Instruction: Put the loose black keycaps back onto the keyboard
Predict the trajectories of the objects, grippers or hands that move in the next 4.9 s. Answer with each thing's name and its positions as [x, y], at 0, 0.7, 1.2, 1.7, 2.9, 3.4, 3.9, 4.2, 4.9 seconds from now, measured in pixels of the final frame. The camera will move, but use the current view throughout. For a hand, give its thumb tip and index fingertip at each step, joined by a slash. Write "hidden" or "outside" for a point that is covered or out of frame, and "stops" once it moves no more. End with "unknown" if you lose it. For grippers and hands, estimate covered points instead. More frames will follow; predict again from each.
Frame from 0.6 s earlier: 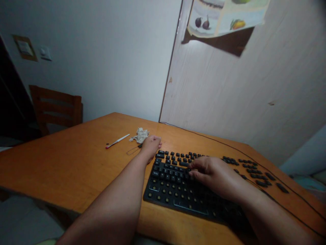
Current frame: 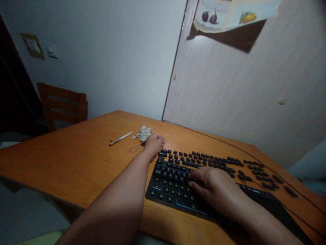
right hand: [193, 184]/[191, 186] [193, 184]/[190, 186] [193, 184]/[193, 189] [195, 184]/[193, 190] [198, 195]/[187, 178] [198, 197]/[187, 179] [198, 199]/[186, 180] [196, 193]/[186, 182] [201, 190]/[188, 188]

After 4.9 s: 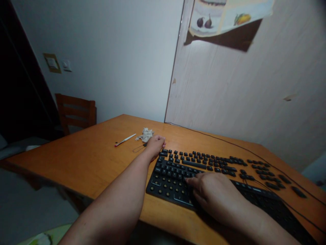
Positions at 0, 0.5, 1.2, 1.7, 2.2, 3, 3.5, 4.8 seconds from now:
right hand: [198, 187]/[186, 185] [199, 183]/[187, 182] [198, 185]/[185, 186] [198, 185]/[186, 185] [198, 184]/[186, 184] [207, 157]/[200, 154] [205, 151]/[202, 151] [194, 150]/[195, 149]

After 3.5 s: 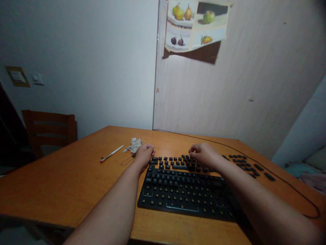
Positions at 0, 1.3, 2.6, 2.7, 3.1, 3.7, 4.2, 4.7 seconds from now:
small black keycap: hidden [184, 155] [183, 155] [183, 155] [183, 155] [183, 173] [184, 183] [183, 184]
right hand: [192, 154]/[190, 155] [183, 154]/[184, 153] [182, 155]/[183, 153] unknown

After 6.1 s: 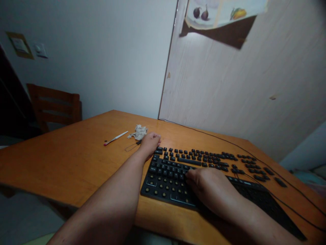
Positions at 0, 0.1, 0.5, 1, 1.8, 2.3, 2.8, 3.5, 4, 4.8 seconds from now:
right hand: [192, 179]/[194, 188] [193, 180]/[194, 188] [192, 179]/[193, 188] [200, 186]/[191, 187] [199, 186]/[191, 188] [199, 184]/[190, 186] [200, 181]/[195, 188] [208, 152]/[205, 150] [196, 148]/[196, 147] [192, 147]/[193, 146]

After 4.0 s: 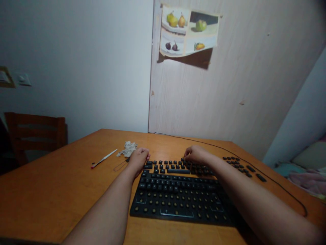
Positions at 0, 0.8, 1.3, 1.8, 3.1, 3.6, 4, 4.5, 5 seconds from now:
small black keycap: hidden [182, 158] [183, 159] hidden [182, 161] [183, 187] [183, 189] stops

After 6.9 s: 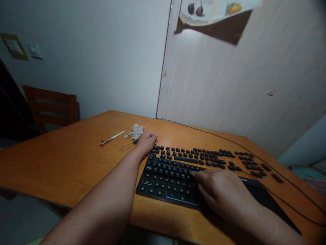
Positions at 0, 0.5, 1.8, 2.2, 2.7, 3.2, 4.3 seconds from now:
right hand: [202, 182]/[194, 182] [200, 187]/[197, 193] [214, 157]/[204, 152] [245, 142]/[234, 135] [263, 138]/[252, 131] [259, 139]/[248, 132] [255, 139]/[246, 133]

